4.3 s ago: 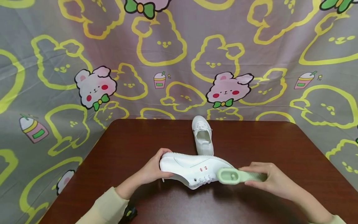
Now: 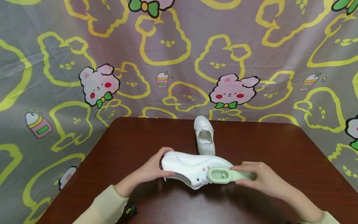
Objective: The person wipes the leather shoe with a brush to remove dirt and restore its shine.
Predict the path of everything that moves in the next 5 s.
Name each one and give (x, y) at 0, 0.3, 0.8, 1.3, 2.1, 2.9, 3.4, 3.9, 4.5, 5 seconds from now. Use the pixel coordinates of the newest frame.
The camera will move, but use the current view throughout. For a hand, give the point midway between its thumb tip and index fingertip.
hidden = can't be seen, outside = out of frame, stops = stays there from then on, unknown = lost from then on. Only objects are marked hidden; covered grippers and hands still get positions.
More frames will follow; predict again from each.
light green shoe brush: (231, 175) (241, 157) (230, 173) (235, 165) (230, 167) (232, 153) (228, 161) (221, 176) (228, 156) (223, 163)
right hand: (234, 177) (243, 160) (234, 174) (237, 167) (232, 169) (234, 157) (229, 163) (223, 176) (229, 160) (225, 166)

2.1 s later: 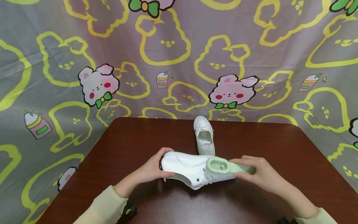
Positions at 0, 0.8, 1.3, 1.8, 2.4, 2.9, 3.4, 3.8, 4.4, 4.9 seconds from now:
white lace-up shoe: (196, 169) (198, 170) (198, 170) (198, 170) (198, 170) (196, 172) (191, 167) (198, 171) (190, 173) (187, 168)
light green shoe brush: (229, 167) (232, 154) (227, 161) (221, 177) (228, 157) (223, 164) (216, 175) (222, 156) (214, 168) (212, 171)
right hand: (232, 170) (233, 158) (229, 164) (223, 176) (229, 161) (225, 167) (219, 176) (225, 160) (217, 170) (215, 172)

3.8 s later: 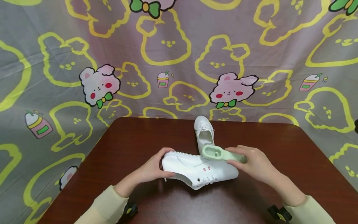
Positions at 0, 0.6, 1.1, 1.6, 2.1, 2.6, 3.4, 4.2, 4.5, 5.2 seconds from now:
white lace-up shoe: (199, 170) (191, 172) (188, 167) (198, 170) (189, 170) (198, 170) (197, 176) (197, 176) (197, 178) (195, 162)
light green shoe brush: (223, 155) (215, 167) (213, 170) (221, 153) (214, 168) (216, 159) (208, 165) (205, 165) (203, 166) (199, 172)
right hand: (225, 159) (218, 169) (216, 171) (223, 156) (216, 170) (218, 161) (211, 167) (208, 167) (206, 168) (203, 171)

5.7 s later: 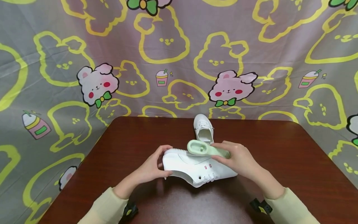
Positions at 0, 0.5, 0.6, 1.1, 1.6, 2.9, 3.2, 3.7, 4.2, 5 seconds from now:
white lace-up shoe: (199, 168) (197, 173) (197, 171) (195, 176) (197, 170) (198, 171) (199, 169) (197, 171) (196, 179) (196, 178)
light green shoe brush: (208, 150) (197, 163) (199, 158) (191, 165) (197, 152) (192, 157) (198, 146) (190, 157) (180, 164) (179, 161)
right hand: (210, 153) (199, 165) (202, 160) (195, 167) (201, 155) (195, 161) (201, 150) (193, 159) (186, 164) (183, 161)

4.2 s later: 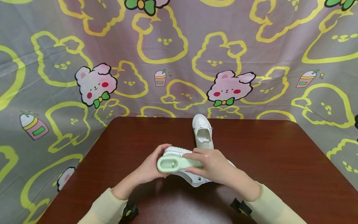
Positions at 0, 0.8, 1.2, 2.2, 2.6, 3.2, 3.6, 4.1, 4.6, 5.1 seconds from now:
white lace-up shoe: (195, 178) (195, 177) (194, 173) (196, 171) (195, 172) (195, 170) stops
light green shoe brush: (180, 164) (178, 160) (181, 156) (225, 145) (233, 143) (245, 143) (247, 145) (249, 147) stops
left hand: (171, 160) (172, 160) (171, 160) (168, 166) (167, 167) (165, 167) (166, 165) (166, 162) (167, 159) (168, 158)
right hand: (185, 164) (182, 161) (186, 157) (228, 148) (237, 147) (249, 147) (250, 148) (252, 150) (250, 151) (249, 151)

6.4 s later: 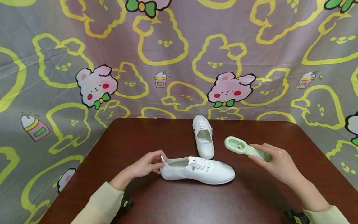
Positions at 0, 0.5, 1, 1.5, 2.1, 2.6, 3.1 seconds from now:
white lace-up shoe: (197, 170) (194, 169) (181, 155) (164, 135) (160, 140) (162, 142) (166, 144)
left hand: (164, 165) (161, 163) (144, 156) (134, 146) (137, 149) (145, 153) (152, 159)
right hand: (250, 153) (252, 152) (257, 153) stops

